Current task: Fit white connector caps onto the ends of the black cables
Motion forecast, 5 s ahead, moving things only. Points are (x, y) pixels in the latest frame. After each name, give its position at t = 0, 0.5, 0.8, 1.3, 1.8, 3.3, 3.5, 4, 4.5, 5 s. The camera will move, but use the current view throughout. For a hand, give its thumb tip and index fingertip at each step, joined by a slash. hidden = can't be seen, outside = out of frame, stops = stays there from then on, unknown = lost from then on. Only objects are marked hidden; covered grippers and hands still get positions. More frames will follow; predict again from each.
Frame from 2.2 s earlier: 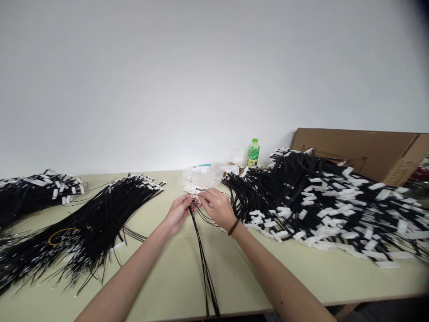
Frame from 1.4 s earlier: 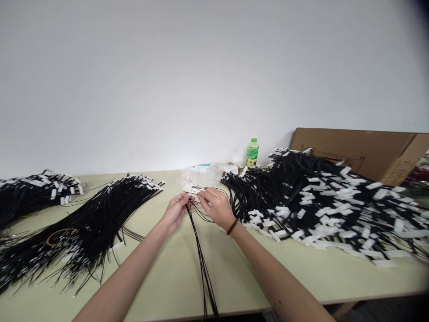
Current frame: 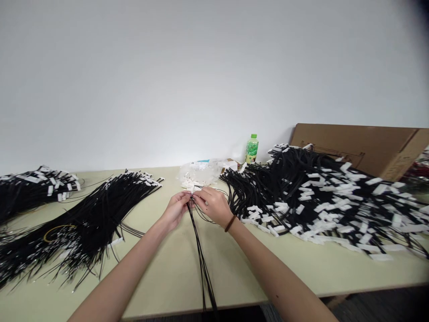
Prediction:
bunch of black cables with white connector: (192, 212) (193, 212) (193, 212) (187, 208) (177, 203) (181, 204) (182, 205) (178, 200) stops
left hand: (194, 194)/(193, 194) (194, 196)/(192, 195) (193, 195)/(192, 194) (183, 188)/(184, 190) (169, 186)/(172, 186) (180, 187)/(181, 190) (179, 187)/(181, 189) (171, 185)/(173, 186) stops
right hand: (195, 196)/(194, 197) (195, 198)/(194, 200) (195, 197)/(194, 199) (219, 177)/(216, 175) (229, 172)/(228, 173) (240, 168)/(238, 168) (236, 170)/(233, 170) (227, 174)/(225, 173) (224, 176)/(222, 174) (224, 177)/(221, 174)

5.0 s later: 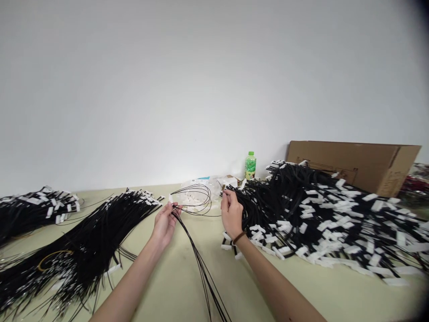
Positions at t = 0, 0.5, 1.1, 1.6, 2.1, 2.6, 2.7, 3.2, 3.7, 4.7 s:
bunch of black cables with white connector: (180, 219) (180, 220) (182, 221) (183, 220) (189, 224) (190, 224) (191, 225) (182, 221) (173, 220) (193, 228)
left hand: (171, 204)/(173, 203) (171, 204)/(174, 203) (174, 204)/(177, 204) (176, 204)/(178, 203) (186, 206)/(187, 208) (187, 206)/(187, 209) (187, 206)/(188, 209) (174, 205)/(176, 205) (162, 206)/(164, 206) (189, 206)/(189, 209)
right hand: (225, 195)/(222, 193) (220, 198)/(217, 194) (218, 199)/(215, 195) (226, 195)/(223, 192) (239, 188)/(236, 187) (242, 188)/(240, 186) (243, 187)/(241, 186) (229, 193)/(226, 191) (211, 205)/(207, 200) (203, 206)/(202, 211)

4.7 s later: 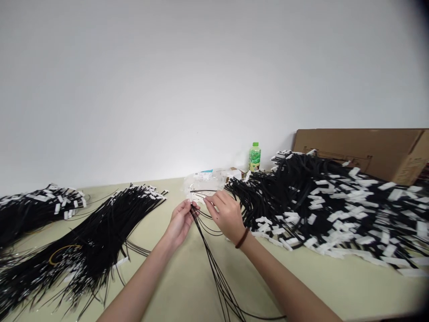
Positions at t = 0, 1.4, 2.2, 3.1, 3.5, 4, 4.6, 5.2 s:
left hand: (193, 200)/(193, 203) (197, 204)/(197, 206) (200, 206)/(199, 208) stops
right hand: (208, 200)/(207, 205) (218, 190)/(217, 195) (208, 202)/(207, 208) (207, 202)/(207, 207) (207, 202)/(207, 208) (208, 202)/(206, 206) (207, 204)/(207, 208) (206, 203)/(203, 202)

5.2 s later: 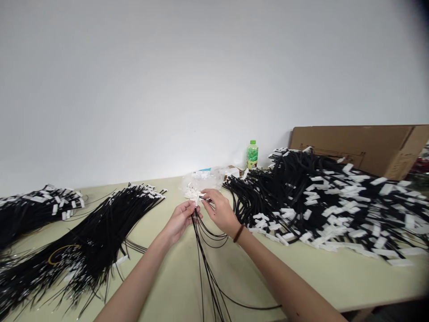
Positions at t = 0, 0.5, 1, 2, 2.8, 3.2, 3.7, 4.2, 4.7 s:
bunch of black cables with white connector: (198, 224) (193, 222) (191, 220) (190, 219) (198, 224) (198, 225) (195, 224) stops
left hand: (198, 204)/(198, 208) (189, 199)/(190, 201) (187, 197)/(186, 201) (188, 198)/(187, 201) (198, 203)/(198, 207) (200, 205)/(199, 209) (196, 204)/(196, 205) (194, 205)/(195, 204) (192, 203)/(193, 204)
right hand: (204, 200)/(200, 200) (195, 216)/(193, 214) (198, 211)/(195, 214) (220, 186)/(218, 189) (205, 200)/(203, 203) (207, 199)/(204, 202) (201, 209)/(196, 207) (196, 217)/(191, 219) (197, 216)/(190, 218)

